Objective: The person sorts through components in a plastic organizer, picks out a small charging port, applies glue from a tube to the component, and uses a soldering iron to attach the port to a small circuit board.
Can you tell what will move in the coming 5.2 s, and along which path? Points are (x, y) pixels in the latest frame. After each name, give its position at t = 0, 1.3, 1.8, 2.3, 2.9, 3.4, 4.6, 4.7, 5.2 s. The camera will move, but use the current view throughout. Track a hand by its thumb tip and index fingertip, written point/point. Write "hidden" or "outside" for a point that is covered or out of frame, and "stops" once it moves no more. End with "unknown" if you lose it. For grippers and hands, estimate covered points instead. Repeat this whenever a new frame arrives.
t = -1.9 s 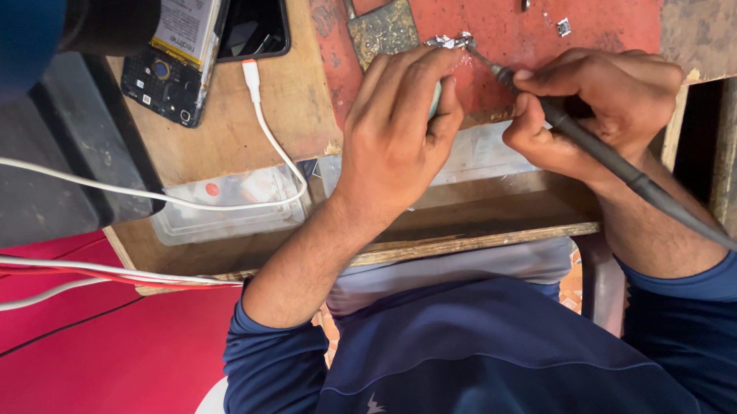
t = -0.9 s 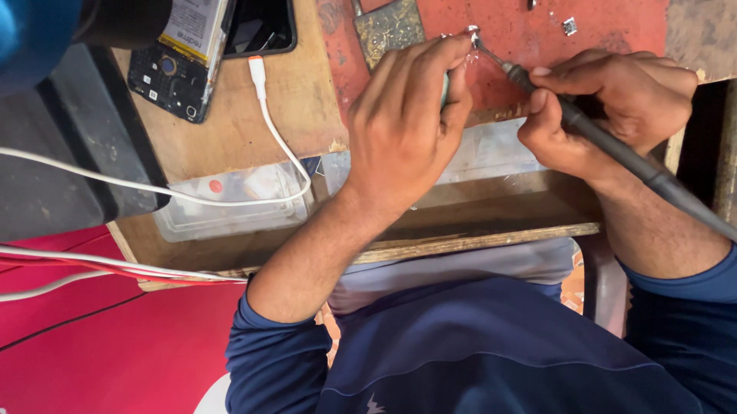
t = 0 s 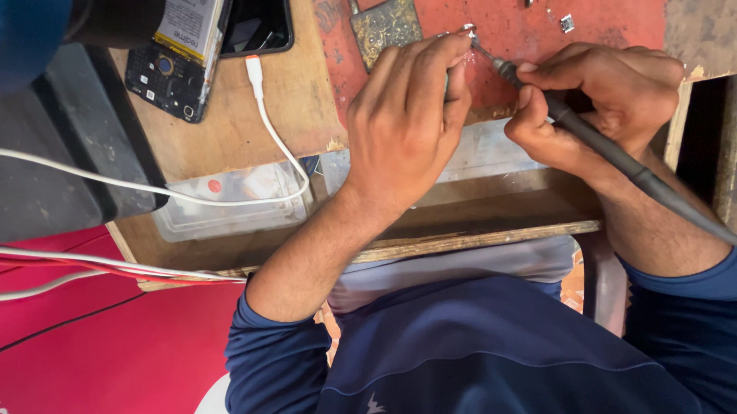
grey soldering iron: (606, 147) (609, 149) (612, 146) (607, 148) (621, 138) stops
small circuit board: (455, 34) (455, 40) (454, 36) (453, 36) (455, 42) (454, 51) stops
green solder wire spool: (444, 87) (432, 95) hidden hidden (438, 99) hidden hidden hidden hidden
left hand: (457, 66)/(459, 38) (452, 68)/(448, 47) (459, 64)/(459, 38) (457, 64)/(457, 37) (455, 73)/(455, 51) (414, 45)/(414, 26) (440, 65)/(439, 30) (442, 67)/(440, 37) (450, 66)/(442, 34)
right hand: (523, 88)/(545, 80) (531, 102)/(550, 89) (541, 92)/(562, 83) (527, 95)/(550, 84) (553, 87)/(566, 81) (564, 83)/(578, 80) (569, 72)/(581, 74) stops

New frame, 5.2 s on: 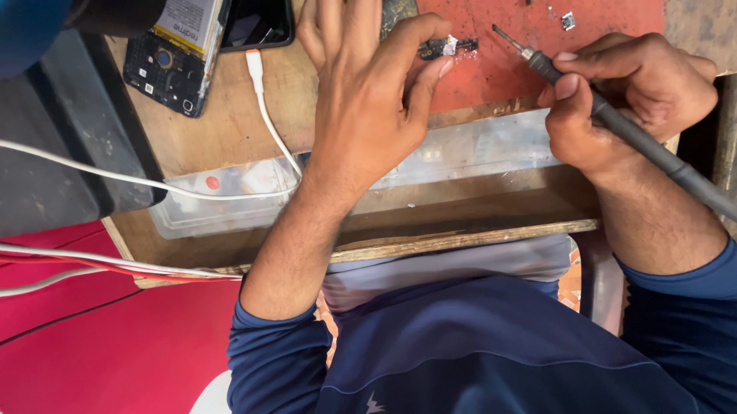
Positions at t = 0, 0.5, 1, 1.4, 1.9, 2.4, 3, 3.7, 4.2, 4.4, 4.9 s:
small circuit board: (448, 47) (425, 64) (425, 64) (425, 64) hidden hidden hidden hidden hidden hidden hidden
large clear plastic organizer box: (451, 153) (451, 153) (451, 153) (451, 153) (463, 157) (471, 142) (482, 170) (466, 266) (462, 263) (461, 284) (463, 265)
left hand: (448, 61)/(440, 30) (403, 43)/outside (330, 81)/(349, 46) (306, 231)/(318, 228) (336, 223)/(326, 218) (378, 190)/(353, 179) (326, 201)/(338, 223) (271, 312)/(282, 297) (399, 401)/(398, 387) (399, 406)/(392, 389) outside/(389, 411)
right hand: (570, 65)/(581, 69) (580, 76)/(592, 76) (639, 158)/(649, 152) (641, 207)/(647, 197) (629, 222)/(630, 205) (559, 197)/(566, 176) (558, 226)/(590, 188) (557, 385)/(571, 396) (550, 397)/(561, 360) (649, 359)/(616, 292) (646, 268)/(580, 241)

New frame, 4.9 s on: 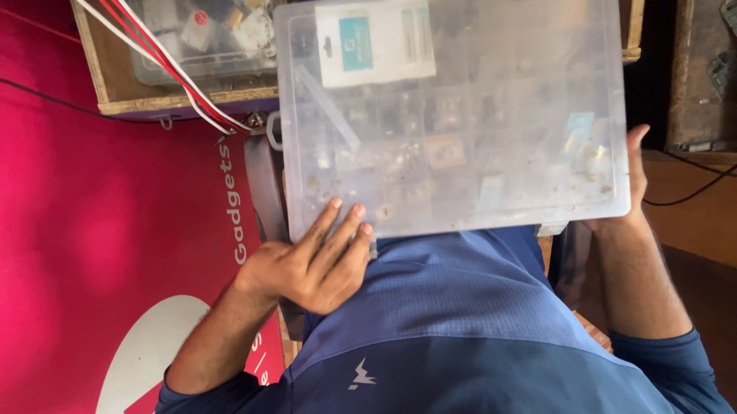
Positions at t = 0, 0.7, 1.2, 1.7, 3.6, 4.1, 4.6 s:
large clear plastic organizer box: (453, 113) (449, 109) (441, 95) (444, 81) (443, 24) stops
left hand: (374, 249)/(353, 235) (366, 233)/(379, 218) (338, 169)/(340, 147) (315, 131)/(325, 120) outside outside outside
right hand: (644, 131)/(575, 112) (639, 188)/(670, 83) (540, 151)/(565, 130) (530, 149)/(557, 135) outside unknown

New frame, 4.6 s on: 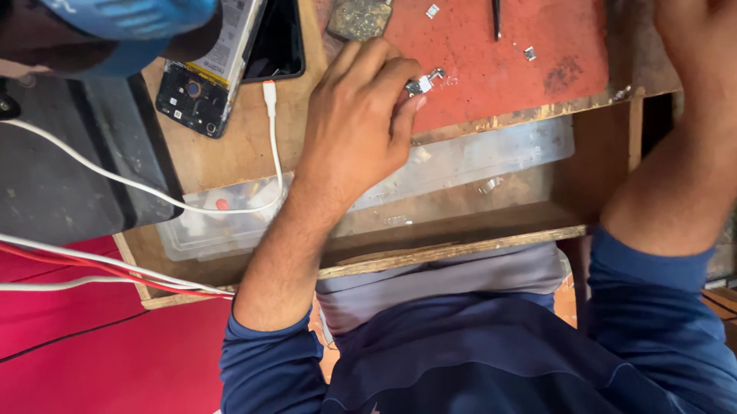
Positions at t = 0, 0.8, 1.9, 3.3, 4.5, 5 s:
right hand: (633, 5)/(645, 4) (569, 89)/(583, 86) (567, 85)/(580, 85) (577, 87)/(586, 84) (694, 34)/(683, 39) (525, 42)/(521, 36)

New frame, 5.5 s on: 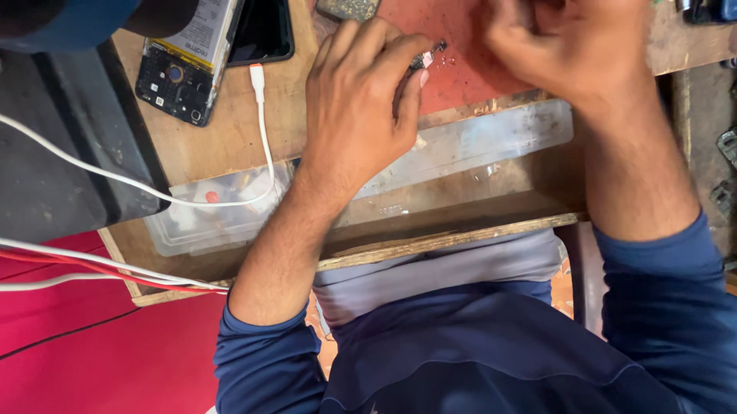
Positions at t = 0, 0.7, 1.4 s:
small circuit board: (426, 58) (446, 45) (468, 55)
left hand: (417, 78)/(425, 47) (436, 56)/(431, 42) (446, 70)/(459, 42)
right hand: (513, 4)/(526, 9) (502, 57)/(508, 48) (486, 53)/(509, 7)

